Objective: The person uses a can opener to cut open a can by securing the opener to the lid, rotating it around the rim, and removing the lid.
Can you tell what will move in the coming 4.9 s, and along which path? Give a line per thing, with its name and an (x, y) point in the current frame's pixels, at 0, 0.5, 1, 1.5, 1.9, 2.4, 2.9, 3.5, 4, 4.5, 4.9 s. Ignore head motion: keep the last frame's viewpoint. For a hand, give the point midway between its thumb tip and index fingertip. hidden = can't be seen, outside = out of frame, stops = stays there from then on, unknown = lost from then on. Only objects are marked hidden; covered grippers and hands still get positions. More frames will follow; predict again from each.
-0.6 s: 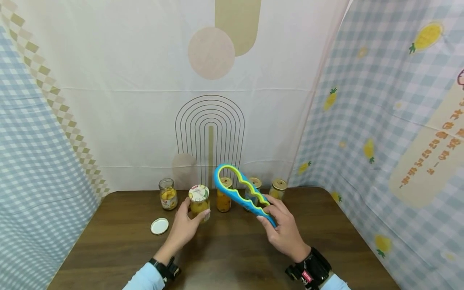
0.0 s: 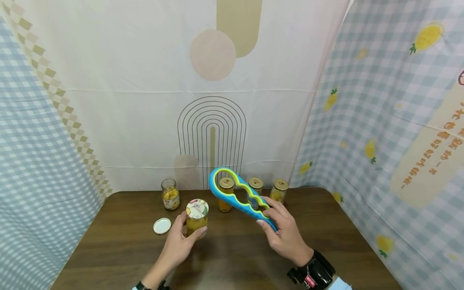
blue and green jar opener: (241, 195) (237, 195) (224, 200) (218, 204) (219, 206) (219, 207) (217, 209) (216, 220) (214, 220) (216, 214) (233, 191)
short glass jar of yellow fruit: (196, 223) (198, 221) (209, 219) (211, 222) (211, 224) (211, 224) (210, 226) (212, 237) (211, 237) (210, 235) (206, 227)
white patterned jar lid: (197, 209) (200, 207) (211, 203) (216, 204) (218, 207) (219, 207) (217, 209) (216, 219) (214, 219) (216, 214) (233, 191)
left hand: (202, 216) (204, 214) (216, 213) (219, 212) (219, 214) (218, 215) (219, 218) (219, 229) (217, 227) (216, 228) (213, 224)
right hand: (259, 219) (256, 219) (246, 221) (241, 225) (243, 229) (242, 231) (242, 231) (250, 231) (248, 231) (247, 227) (255, 211)

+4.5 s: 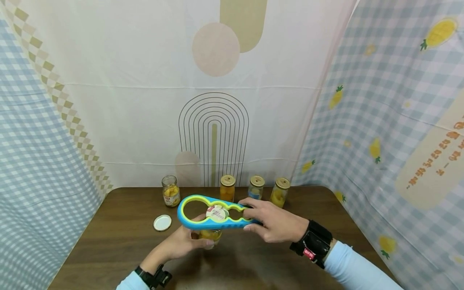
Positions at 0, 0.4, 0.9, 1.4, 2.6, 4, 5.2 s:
blue and green jar opener: (217, 213) (234, 190) (245, 187) stops
short glass jar of yellow fruit: (210, 234) (207, 226) (201, 223) (201, 220) (203, 202) (202, 194) (201, 198)
white patterned jar lid: (217, 213) (234, 190) (245, 187) stops
left hand: (217, 227) (213, 223) (207, 221) (207, 217) (207, 198) (206, 190) (208, 225)
right hand: (248, 227) (257, 211) (264, 209) (264, 209) stops

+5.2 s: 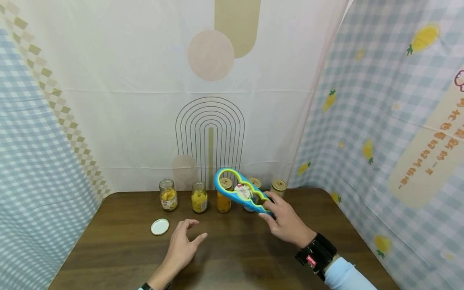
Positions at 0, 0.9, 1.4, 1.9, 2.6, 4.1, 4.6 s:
blue and green jar opener: (244, 192) (242, 191) (230, 197) (229, 204) (229, 202) (262, 183) (260, 184)
white patterned jar lid: (244, 192) (242, 190) (230, 197) (229, 204) (229, 203) (207, 224) (202, 235)
left hand: (205, 228) (207, 228) (224, 199) (227, 196) (226, 195) (216, 223) (209, 235)
right hand: (262, 214) (261, 214) (252, 219) (252, 224) (252, 223) (278, 206) (276, 207)

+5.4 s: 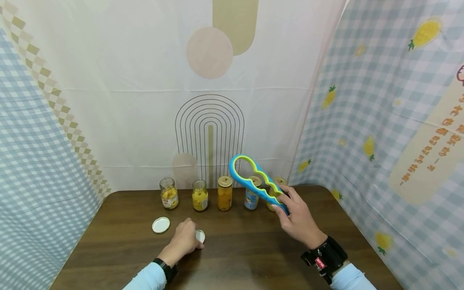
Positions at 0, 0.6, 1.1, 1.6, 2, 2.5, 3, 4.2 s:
white patterned jar lid: (199, 236) (199, 223) (199, 223) (194, 224) stops
left hand: (203, 239) (205, 226) (205, 224) (202, 222) (202, 229) (202, 237) (205, 237) (227, 188)

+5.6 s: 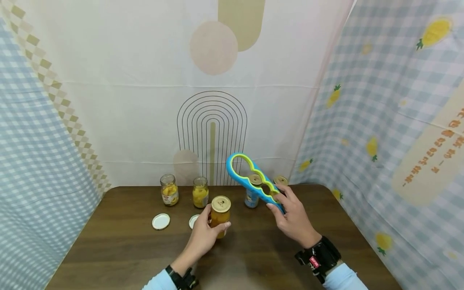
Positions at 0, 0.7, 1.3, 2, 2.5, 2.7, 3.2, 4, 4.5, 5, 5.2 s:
blue and green jar opener: (254, 180) (254, 180) (235, 192) (228, 198) (229, 199) (229, 200) (227, 204) (224, 215) (225, 212) (240, 191) (246, 189)
tall glass jar of orange fruit: (220, 219) (216, 225) (221, 216) (222, 214) (223, 216) (223, 216) (223, 225) (221, 237) (221, 235) (217, 229) (215, 227)
gold metal jar lid: (221, 204) (217, 210) (223, 203) (229, 197) (229, 198) (229, 199) (227, 204) (224, 214) (225, 212) (240, 190) (246, 188)
left hand: (226, 211) (223, 217) (228, 208) (230, 209) (230, 210) (230, 211) (231, 214) (228, 225) (227, 224) (225, 223) (223, 221)
right hand: (271, 204) (270, 204) (256, 213) (252, 217) (253, 218) (252, 218) (252, 220) (252, 225) (253, 222) (263, 208) (267, 206)

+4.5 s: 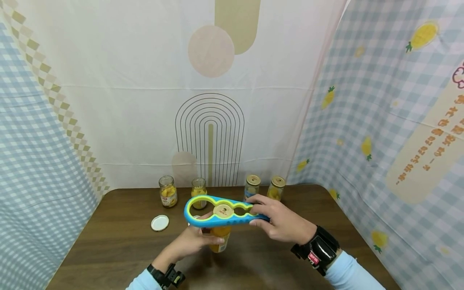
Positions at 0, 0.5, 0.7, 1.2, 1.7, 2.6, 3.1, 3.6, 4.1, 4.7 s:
blue and green jar opener: (223, 212) (238, 191) (244, 189) (248, 188) (251, 185) (247, 183) (244, 185) stops
tall glass jar of orange fruit: (220, 235) (216, 229) (214, 227) (213, 224) (222, 211) (228, 196) stops
gold metal jar lid: (223, 211) (238, 190) (244, 188) (248, 188) (251, 184) (247, 183) (244, 185) stops
left hand: (226, 224) (224, 223) (222, 221) (220, 217) (228, 206) (233, 191) (234, 191) (234, 191) (233, 188) (227, 195)
right hand: (251, 222) (261, 207) (264, 205) (268, 206) (271, 204) (268, 202) (265, 204) stops

